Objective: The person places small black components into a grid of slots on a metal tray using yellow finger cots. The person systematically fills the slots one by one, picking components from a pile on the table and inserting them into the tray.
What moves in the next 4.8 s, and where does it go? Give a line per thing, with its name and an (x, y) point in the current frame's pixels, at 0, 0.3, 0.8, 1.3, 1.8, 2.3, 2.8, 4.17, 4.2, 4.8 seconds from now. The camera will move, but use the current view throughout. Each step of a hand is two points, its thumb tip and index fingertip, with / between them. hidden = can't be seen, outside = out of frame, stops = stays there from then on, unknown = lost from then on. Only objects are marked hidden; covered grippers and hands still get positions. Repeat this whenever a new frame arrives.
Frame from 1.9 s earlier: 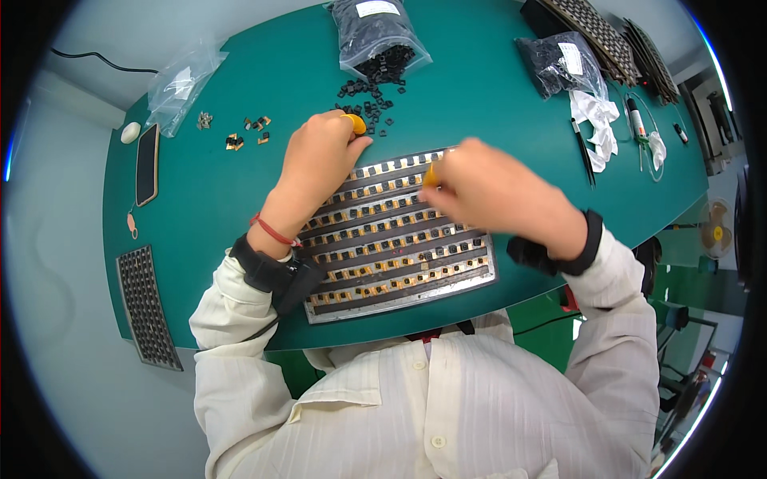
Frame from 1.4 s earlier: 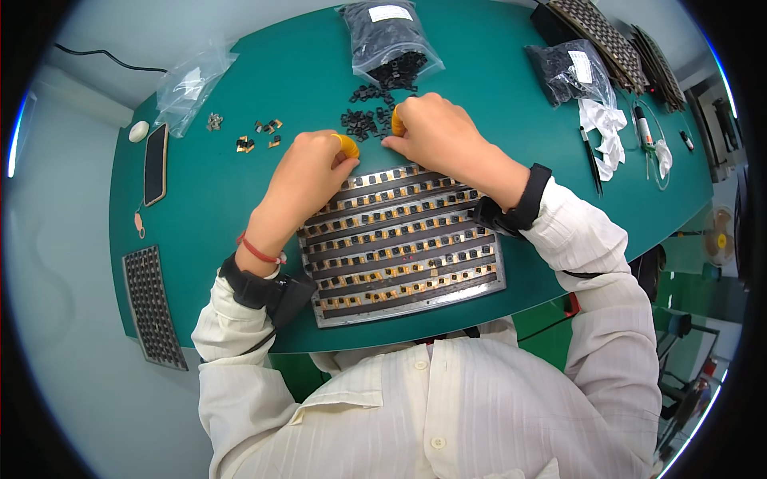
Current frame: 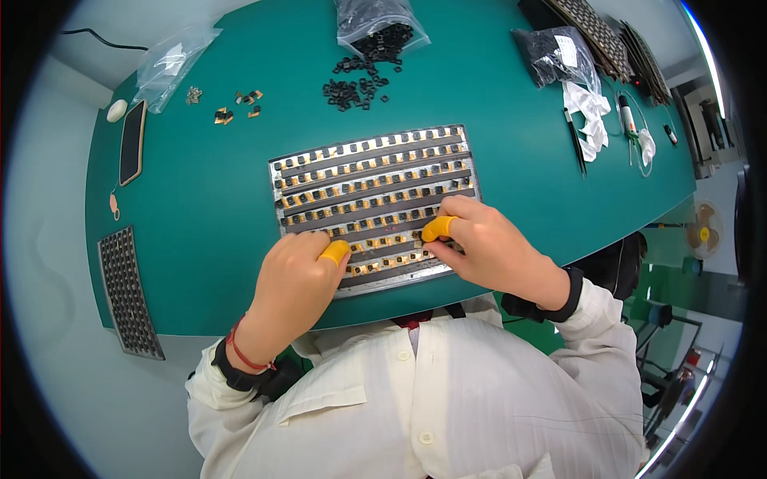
small black square component: hidden hidden hidden hidden (333, 123) (337, 124) (361, 245) hidden hidden hidden
small black square component: hidden hidden hidden hidden hidden (380, 116) (393, 148) hidden hidden hidden
left hand: (348, 261)/(332, 259) (359, 281)/(330, 288) (325, 186)/(313, 175) (339, 116)/(332, 110) (314, 125)/(311, 114) (335, 128)/(326, 127) (357, 254)/(348, 243) (359, 281)/(342, 280) (360, 277)/(339, 275) (344, 125)/(330, 119)
right hand: (435, 248)/(437, 239) (421, 244)/(431, 236) (408, 269)/(436, 274) (422, 159)/(434, 150) (385, 115)/(390, 102) (389, 117)/(387, 106) (402, 153)/(406, 138) (410, 275)/(411, 273) (409, 274)/(411, 272) (381, 120)/(392, 102)

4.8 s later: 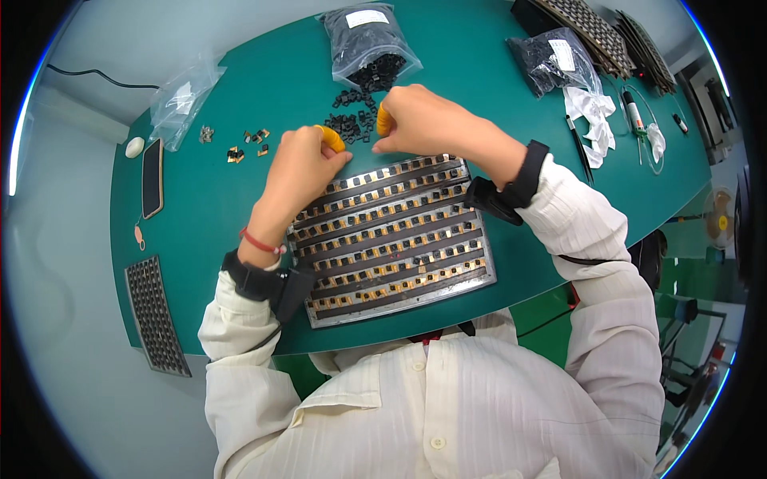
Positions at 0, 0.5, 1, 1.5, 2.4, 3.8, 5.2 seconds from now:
small black square component: hidden (341, 156) (342, 153) (372, 255) hidden hidden hidden
small black square component: hidden hidden (379, 148) (380, 151) (389, 274) hidden hidden
small black square component: hidden hidden hidden hidden hidden (346, 155) (313, 303)
left hand: (347, 156)/(334, 150) (328, 158)/(324, 148) (337, 155)/(329, 150) (368, 263)/(361, 251) (381, 292)/(359, 294) (341, 156)/(338, 147) (308, 311)/(303, 301)
right hand: (381, 150)/(392, 130) (378, 151)/(385, 138) (383, 153)/(385, 141) (381, 157)/(387, 140) (398, 282)/(405, 268) (371, 135)/(369, 122) (494, 235)/(498, 220)

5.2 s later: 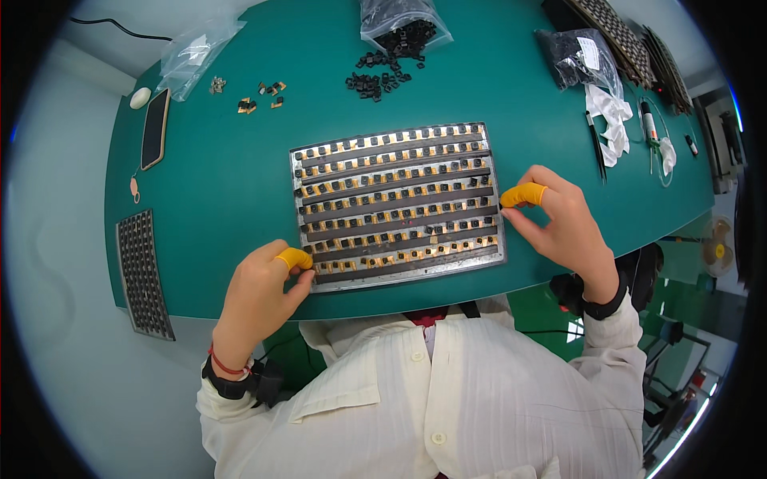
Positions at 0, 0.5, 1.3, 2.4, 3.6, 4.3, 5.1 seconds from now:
small black square component: (501, 207) (492, 244) (486, 243) hidden hidden hidden hidden
small black square component: hidden hidden hidden (355, 119) (320, 265) (322, 266) hidden
small black square component: hidden hidden hidden (377, 115) (485, 245) (474, 244) hidden
left hand: (306, 276)/(303, 264) (324, 290)/(298, 306) (337, 94)/(335, 81) (354, 122)/(343, 119) (326, 293)/(303, 304) (331, 144)/(328, 119) (333, 119)/(327, 112)
right hand: (509, 214)/(515, 199) (499, 253)/(504, 243) (492, 255)/(517, 254) (388, 110)/(385, 99) (493, 253)/(498, 244) (468, 268)/(492, 277) (370, 113)/(383, 96)

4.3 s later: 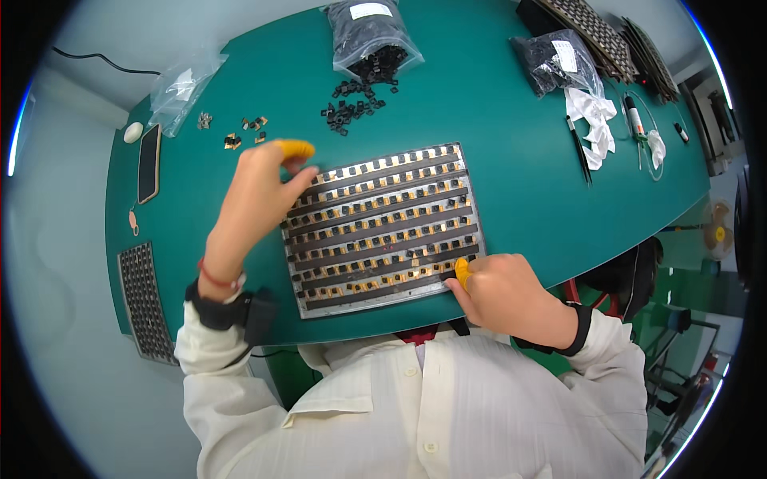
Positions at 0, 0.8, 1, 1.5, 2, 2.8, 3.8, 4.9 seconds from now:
small black square component: hidden hidden (319, 154) (322, 148) (321, 265) (324, 289) hidden hidden
small black square component: hidden hidden hidden (360, 144) (359, 144) (448, 264) hidden hidden
left hand: (313, 175)/(309, 151) (316, 149)/(309, 142) (301, 148)/(297, 141) (321, 152)/(313, 149) (316, 270)/(310, 261) (339, 316)/(307, 327) (324, 144)/(321, 134) (318, 217)/(313, 206)
right hand: (454, 286)/(479, 293) (350, 141)/(362, 122) (359, 147)/(365, 133) (371, 137)/(369, 126) (364, 147)/(366, 137) (456, 271)/(467, 266) (365, 145)/(379, 130) (355, 140)/(358, 130)

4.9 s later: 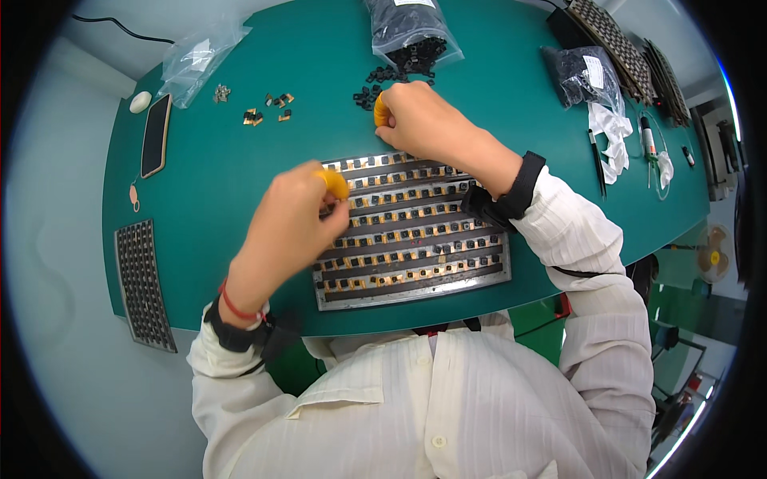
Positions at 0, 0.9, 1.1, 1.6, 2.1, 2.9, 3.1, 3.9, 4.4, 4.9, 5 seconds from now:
small black square component: (344, 200) (357, 282) (354, 279) hidden hidden hidden hidden hidden hidden hidden hidden
small black square component: (379, 128) (465, 266) (455, 266) (458, 265) hidden hidden hidden hidden hidden hidden hidden
small black square component: hidden hidden hidden hidden hidden (366, 131) (366, 131) (367, 234) (374, 280) (369, 278) hidden
small black square component: hidden hidden hidden hidden hidden hidden hidden (416, 144) (459, 267) (443, 268) (445, 267)
left hand: (342, 206)/(337, 194) (357, 299)/(340, 299) (363, 312)/(333, 315) (332, 120)/(323, 116) (365, 131)/(359, 117) (349, 143)/(347, 123) (357, 137)/(357, 116) (367, 239)/(359, 227) (372, 288)/(359, 283) (381, 308)/(349, 305) (377, 279)/(357, 266)
right hand: (383, 129)/(386, 119) (473, 274)/(480, 266) (463, 273)/(472, 266) (456, 291)/(483, 294) (469, 180)/(479, 176) (411, 137)/(413, 125) (423, 131)/(421, 118) (423, 147)/(425, 135) (469, 272)/(475, 264) (447, 293)/(462, 294) (445, 297)/(458, 298)

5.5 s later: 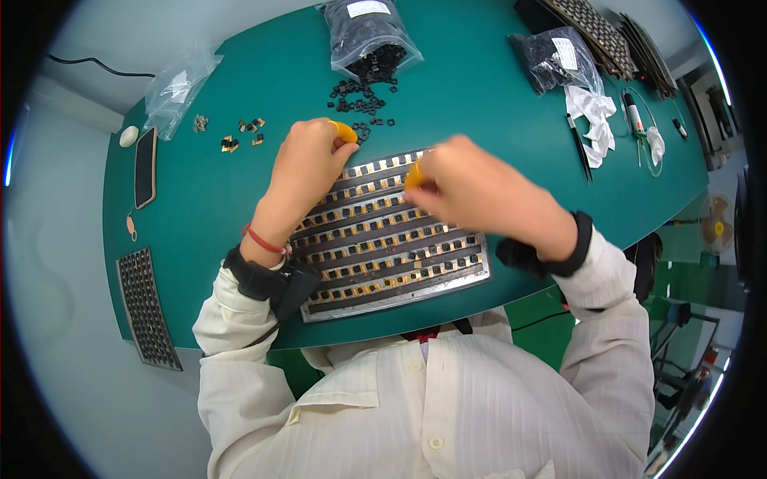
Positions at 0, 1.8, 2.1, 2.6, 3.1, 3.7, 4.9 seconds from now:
small black square component: (357, 143) (372, 285) (365, 285) hidden hidden hidden hidden
small black square component: hidden hidden hidden hidden (340, 145) (324, 152) (383, 284)
small black square component: hidden hidden hidden hidden hidden (390, 125) (409, 274)
left hand: (353, 148)/(345, 138) (373, 301)/(356, 300) (386, 316)/(354, 319) (335, 144)/(333, 127) (336, 149)/(330, 140) (321, 157)/(313, 150) (385, 298)/(368, 299)
right hand: (413, 195)/(426, 189) (430, 280)/(437, 273) (418, 288)/(433, 286) (409, 307)/(436, 302) (370, 156)/(387, 139) (397, 127)/(398, 120) (418, 275)/(421, 261)

